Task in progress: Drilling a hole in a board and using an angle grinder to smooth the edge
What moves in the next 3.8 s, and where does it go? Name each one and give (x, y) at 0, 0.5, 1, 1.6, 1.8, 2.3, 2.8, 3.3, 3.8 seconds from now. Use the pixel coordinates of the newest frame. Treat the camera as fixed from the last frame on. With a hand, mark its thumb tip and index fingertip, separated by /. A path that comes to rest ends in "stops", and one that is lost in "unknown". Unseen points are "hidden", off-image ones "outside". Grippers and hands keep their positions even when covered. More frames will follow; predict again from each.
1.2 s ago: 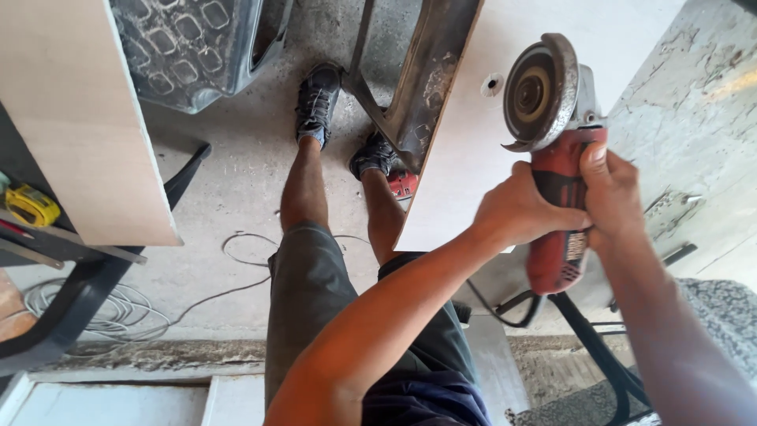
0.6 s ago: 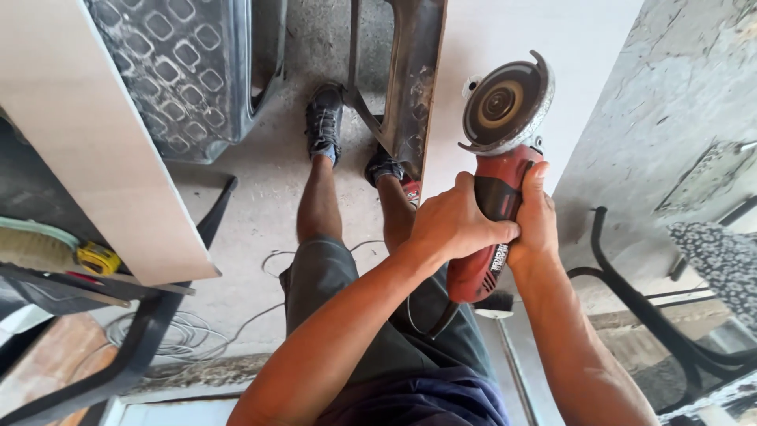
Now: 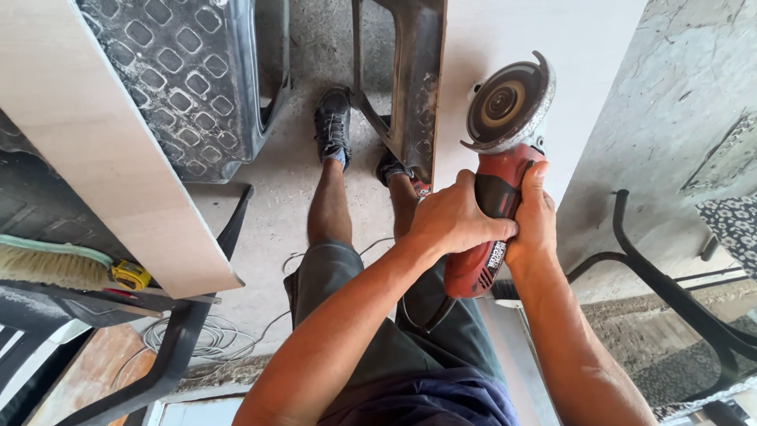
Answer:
red angle grinder: (499, 176) (497, 176) (506, 173) (527, 164) (535, 160) (567, 157) (583, 139) (590, 129) (587, 128)
left hand: (510, 233)/(477, 198) (508, 231)/(475, 196) (521, 229)/(486, 194) (548, 220)/(509, 189) (558, 214)/(519, 185) (603, 206)/(558, 176) (621, 185)/(578, 153) (629, 170)/(603, 140) (625, 169)/(594, 136)
right hand: (542, 161)/(505, 181) (537, 161)/(505, 180) (537, 154)/(516, 174) (548, 145)/(542, 164) (550, 143)/(549, 161) (583, 138)/(586, 148) (586, 118)/(590, 114) (587, 110)/(593, 97) (585, 108)/(593, 100)

